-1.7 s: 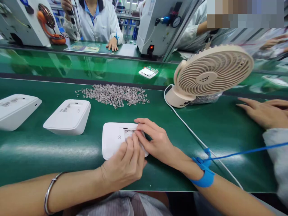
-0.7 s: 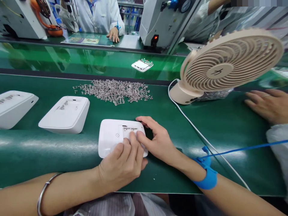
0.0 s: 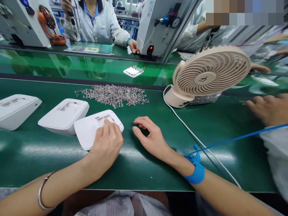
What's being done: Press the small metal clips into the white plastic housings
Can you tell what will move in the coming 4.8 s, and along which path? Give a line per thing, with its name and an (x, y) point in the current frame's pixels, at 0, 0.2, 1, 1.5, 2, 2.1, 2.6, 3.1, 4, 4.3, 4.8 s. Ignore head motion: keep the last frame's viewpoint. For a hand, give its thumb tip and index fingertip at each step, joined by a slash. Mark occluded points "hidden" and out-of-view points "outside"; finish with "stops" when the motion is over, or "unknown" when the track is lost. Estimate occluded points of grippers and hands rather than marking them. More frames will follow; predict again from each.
white plastic housing: (98, 129) (73, 123) (31, 122) stops
white plastic housing: (63, 116) (47, 112) (7, 103) stops
left hand: (118, 131)/(112, 127) (92, 122)/(90, 120) (112, 121)/(107, 108) (106, 115)/(95, 104) (91, 93)/(76, 86) (95, 94)/(83, 86) (119, 115)/(116, 100) (119, 117)/(115, 102) (121, 119)/(120, 115) (118, 111)/(118, 103) (130, 124)/(129, 113)
right hand: (135, 127)/(132, 124) (135, 128)/(132, 126) (133, 133)/(129, 131) (133, 134)/(130, 132) (133, 134)/(130, 132) (133, 134)/(130, 132) (132, 134)/(129, 132) (134, 132)/(130, 128) (140, 120)/(137, 117) (141, 114)/(137, 117) (137, 114)/(133, 115)

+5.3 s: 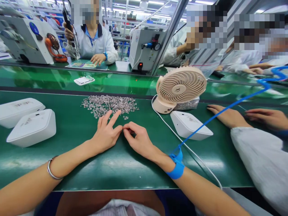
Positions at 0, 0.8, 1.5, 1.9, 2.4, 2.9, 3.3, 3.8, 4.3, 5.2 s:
white plastic housing: (190, 125) (190, 125) (187, 127) (191, 129) (179, 128) (178, 130) (176, 131) (116, 146) (108, 162) (107, 152)
small metal clip: (123, 128) (134, 121) hidden hidden hidden hidden hidden hidden (125, 132) (118, 139)
left hand: (120, 129)/(120, 130) (121, 133)/(121, 131) (120, 135)/(120, 131) (120, 135)/(121, 131) (120, 135)/(122, 131) (121, 137)/(123, 133) (126, 142)/(127, 129) (131, 161)/(130, 132) (116, 142)/(127, 132) (114, 136)/(119, 137)
right hand: (124, 130)/(122, 133) (137, 122)/(133, 125) (185, 123)/(181, 123) (202, 126)/(203, 126) (185, 126)/(182, 126) (183, 125)/(178, 126) (186, 122)/(182, 124) (126, 135)/(126, 142) (128, 131)/(127, 136) (122, 138)/(119, 142)

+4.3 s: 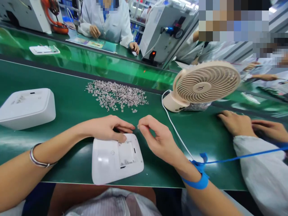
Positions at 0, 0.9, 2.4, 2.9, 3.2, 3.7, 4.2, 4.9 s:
white plastic housing: (28, 109) (28, 109) (28, 109) (28, 109) (28, 109) outside (1, 102) (1, 102)
white plastic housing: (117, 158) (114, 146) (116, 148) (118, 147) (115, 147) (47, 110) stops
small metal clip: (138, 127) (126, 132) hidden hidden hidden hidden hidden hidden
left hand: (125, 136)/(136, 126) (122, 129)/(126, 130) (125, 132)/(121, 132) (122, 132)/(123, 131) (116, 128)/(117, 126) (55, 94)/(49, 93) (127, 126)/(124, 116) (124, 125)/(124, 114)
right hand: (142, 126)/(140, 132) (132, 132)/(127, 136) (134, 143)/(127, 137) (131, 133)/(129, 128) (132, 131)/(130, 126) (131, 133)/(129, 129) (136, 112)/(136, 109) (135, 117)/(132, 118)

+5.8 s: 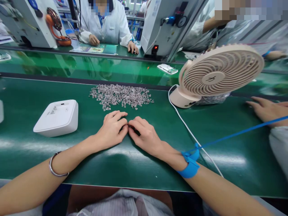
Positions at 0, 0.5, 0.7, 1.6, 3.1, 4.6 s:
right hand: (130, 126)/(128, 128) (132, 124)/(129, 127) (133, 125)/(128, 127) (130, 131)/(122, 120) (131, 126)/(127, 127) (132, 125)/(129, 127)

